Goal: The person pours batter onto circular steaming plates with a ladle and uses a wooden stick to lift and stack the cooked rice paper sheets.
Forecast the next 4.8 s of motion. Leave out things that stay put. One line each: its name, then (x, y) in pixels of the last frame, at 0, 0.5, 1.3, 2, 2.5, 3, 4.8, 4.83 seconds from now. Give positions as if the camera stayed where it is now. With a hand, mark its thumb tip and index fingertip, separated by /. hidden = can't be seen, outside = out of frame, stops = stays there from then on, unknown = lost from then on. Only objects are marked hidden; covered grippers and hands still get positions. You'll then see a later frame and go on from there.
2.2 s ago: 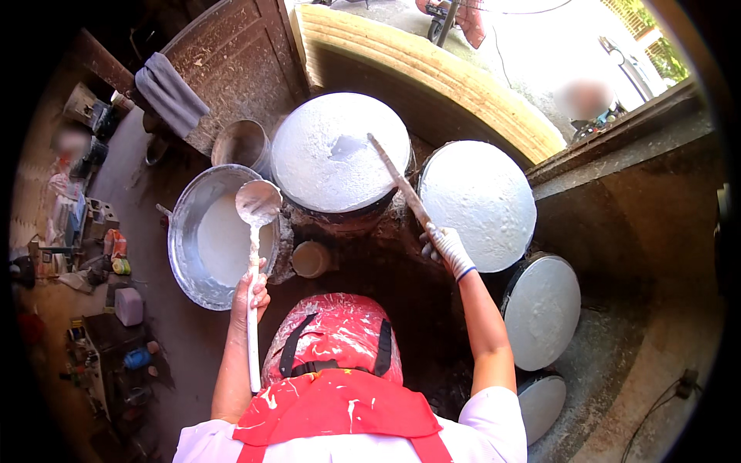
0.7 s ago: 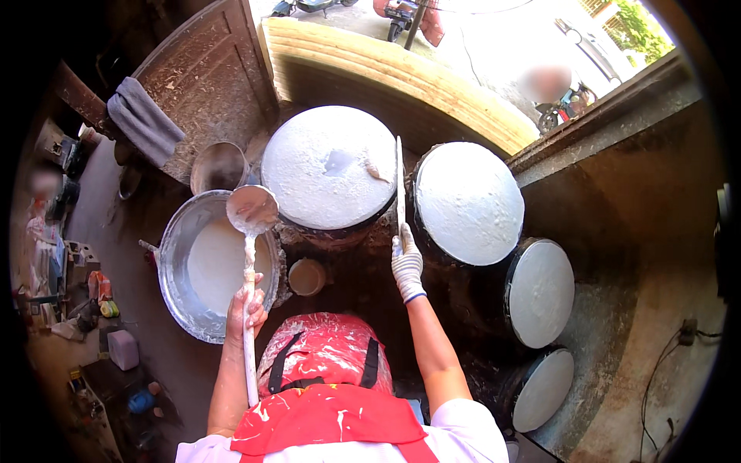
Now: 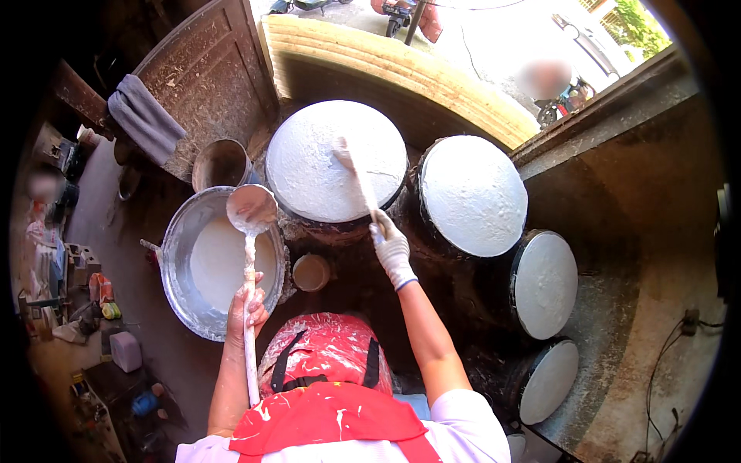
long-handled metal ladle: (249, 266) (267, 256) (290, 198) (248, 162) (253, 213) (238, 221) (331, 196) (338, 201)
flat wooden stick: (364, 188) (354, 187) (380, 216) (356, 200) (288, 231) (340, 186) (587, 255) (573, 260)
round rice paper sheet: (474, 196) (474, 196) (474, 196) (474, 196) (474, 196) (474, 196) (547, 271) (543, 291)
left hand: (243, 286)/(259, 276) (262, 274)/(278, 265) (291, 192)/(299, 200) (241, 162)/(259, 160) (247, 207)/(264, 206) (230, 221)/(249, 213) (319, 202)/(339, 203) (328, 207)/(348, 209)
right hand: (376, 228)/(379, 212) (366, 227)/(370, 211) (400, 249)/(394, 244) (360, 247)/(365, 231) (303, 291)/(305, 274) (365, 228)/(363, 206) (571, 333)/(578, 331) (562, 357)/(572, 354)

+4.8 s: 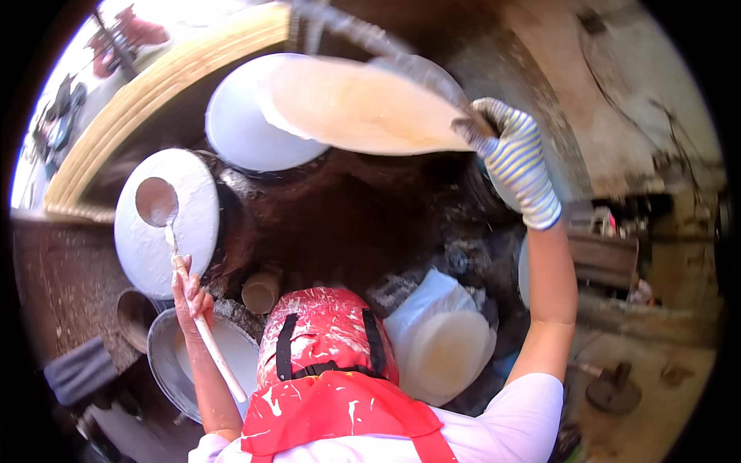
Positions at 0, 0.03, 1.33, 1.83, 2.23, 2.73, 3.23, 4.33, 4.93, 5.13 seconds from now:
long-handled metal ladle: (177, 262) (183, 259) (389, 261) (287, 278) (218, 322) (246, 315) (204, 355) (245, 277) (320, 125) (320, 124)
flat wooden stick: (388, 49) (377, 69) (431, 278) (438, 259) (246, 297) (257, 303) (207, 306) (315, 169) (366, 147) (350, 146)
round rice paper sheet: (361, 106) (382, 129) (463, 304) (465, 341) stops
left hand: (175, 277)/(188, 257) (182, 272)/(195, 252) (378, 271)/(394, 264) (285, 288)/(294, 283) (221, 320)/(227, 325) (239, 313)/(247, 308) (201, 362)/(207, 348) (243, 284)/(255, 272) (328, 121)/(328, 120) (326, 125)/(322, 116)
right hand: (458, 127)/(467, 117) (477, 156)/(486, 143) (428, 315)/(438, 306) (410, 294)/(406, 292) (288, 311)/(281, 299) (292, 309)/(282, 299) (299, 328)/(279, 319) (370, 239)/(364, 217) (378, 203)/(383, 184) (357, 198)/(363, 183)

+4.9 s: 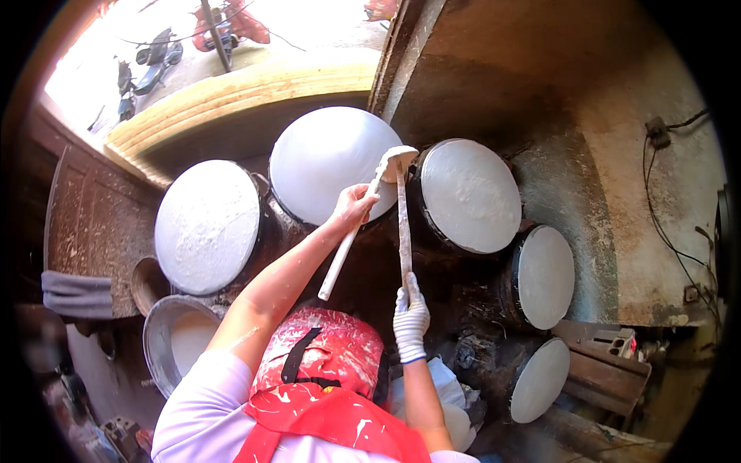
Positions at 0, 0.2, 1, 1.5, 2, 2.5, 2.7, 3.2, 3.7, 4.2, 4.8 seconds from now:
long-handled metal ladle: (368, 197) (369, 194) (329, 154) (328, 159) (320, 165) (308, 171) (301, 171) (289, 175) (282, 181) (273, 196) (270, 205)
flat wooden stick: (404, 231) (391, 224) (370, 164) (380, 171) (357, 156) (376, 174) (365, 170) (375, 164) (363, 155) (364, 151) (345, 158)
left hand: (376, 196)/(377, 194) (374, 197)/(373, 186) (328, 163)/(328, 143) (328, 169)/(325, 151) (322, 174)/(319, 156) (314, 171)/(312, 160) (306, 172)/(305, 164) (297, 173)/(296, 168) (286, 180)/(288, 180) (277, 196)/(279, 196) (273, 205)/(274, 203)
right hand: (400, 288)/(409, 272) (382, 276)/(392, 263) (347, 204)/(359, 200) (354, 213)/(366, 211) (342, 196)/(352, 192) (358, 214)/(362, 208) (357, 210)/(360, 205) (372, 203)/(373, 197) (379, 193)/(378, 190) (388, 187)/(385, 184) (380, 179)/(376, 177)

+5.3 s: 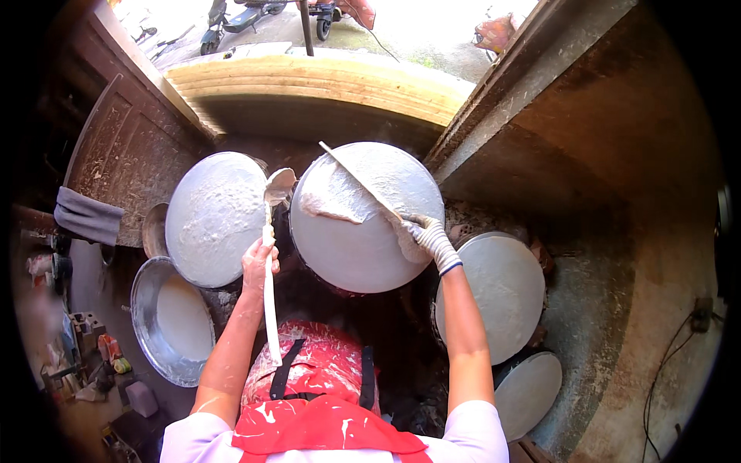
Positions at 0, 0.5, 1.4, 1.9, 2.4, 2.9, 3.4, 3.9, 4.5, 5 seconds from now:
long-handled metal ladle: (269, 238) (268, 245) (273, 292) (220, 277) (229, 291) (244, 299) (270, 317) (274, 326) (276, 320) (258, 302)
flat wooden stick: (370, 191) (369, 208) (371, 265) (288, 245) (359, 306) (351, 306) (355, 311) (392, 307) (377, 317) (418, 293)
left hand: (271, 241)/(274, 237) (272, 248)/(274, 242) (277, 300)/(284, 289) (212, 287)/(233, 275) (222, 299)/(242, 291) (236, 305)/(254, 297) (261, 322)/(280, 316) (266, 331)/(284, 324) (266, 326)/(285, 321) (248, 309)/(268, 306)
right hand: (406, 229)/(405, 224) (409, 248)/(409, 241) (380, 323)/(385, 313) (277, 281)/(282, 271) (345, 340)/(340, 336) (354, 346)/(344, 351) (380, 347)/(370, 354) (408, 344)/(398, 355) (401, 353)/(391, 360) (405, 332)/(422, 317)

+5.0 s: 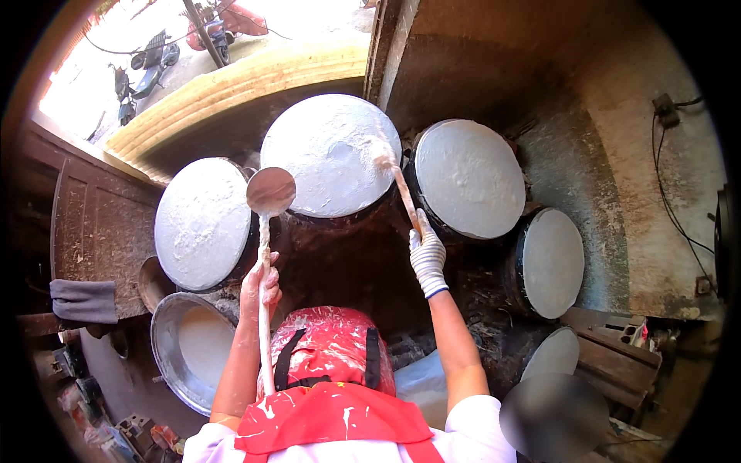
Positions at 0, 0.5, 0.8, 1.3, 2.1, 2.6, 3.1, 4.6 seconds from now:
long-handled metal ladle: (264, 255) (265, 254) (255, 256) (270, 254) (286, 205) (307, 214) (256, 155) (224, 210)
flat wooden stick: (403, 191) (378, 190) (384, 178) (357, 195) (384, 208) (339, 231) (369, 228) (311, 161)
left hand: (258, 264)/(275, 256) (257, 262)/(276, 258) (248, 266)/(267, 261) (263, 261)/(280, 254) (290, 192)/(297, 197) (308, 203)/(315, 209) (254, 134)/(274, 129) (213, 212)/(234, 197)
right hand: (409, 232)/(417, 210) (373, 234)/(382, 220) (374, 219)/(381, 207) (366, 244)/(373, 228) (397, 244)/(391, 240) (343, 256)/(333, 255) (365, 279)/(372, 261) (349, 188)/(332, 172)

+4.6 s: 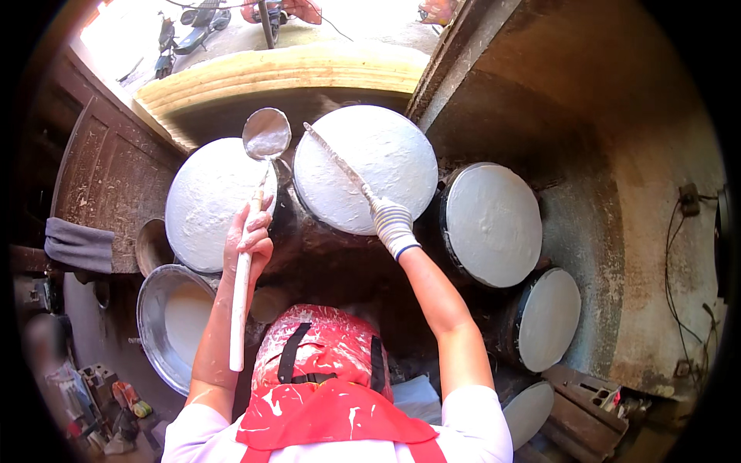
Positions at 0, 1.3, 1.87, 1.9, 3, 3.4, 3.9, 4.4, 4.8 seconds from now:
long-handled metal ladle: (255, 208) (355, 217) (347, 241) (349, 248) (423, 401) (432, 357) (457, 378) (443, 344) (470, 341)
flat wooden stick: (347, 171) (490, 144) (571, 230) (578, 242) (402, 412) (407, 411) (442, 446) (551, 346) (555, 337)
round rice paper sheet: (493, 223) (497, 221) (530, 297) (532, 311) (405, 444) (405, 449) outside stops
left hand: (243, 207)/(268, 198) (339, 223)/(368, 218) (335, 236)/(360, 244) (338, 241)/(362, 250) (421, 397)/(429, 405) (426, 353)/(434, 365) (454, 373)/(453, 385) (438, 339)/(447, 350) (462, 337)/(474, 347)
right hand: (378, 208)/(365, 187) (524, 184)/(525, 178) (585, 326)/(592, 318) (585, 345)/(593, 337) (372, 438)/(381, 437) (376, 438)/(383, 437) (399, 443)/(403, 441) (530, 365)/(535, 362) (535, 362)/(536, 358)

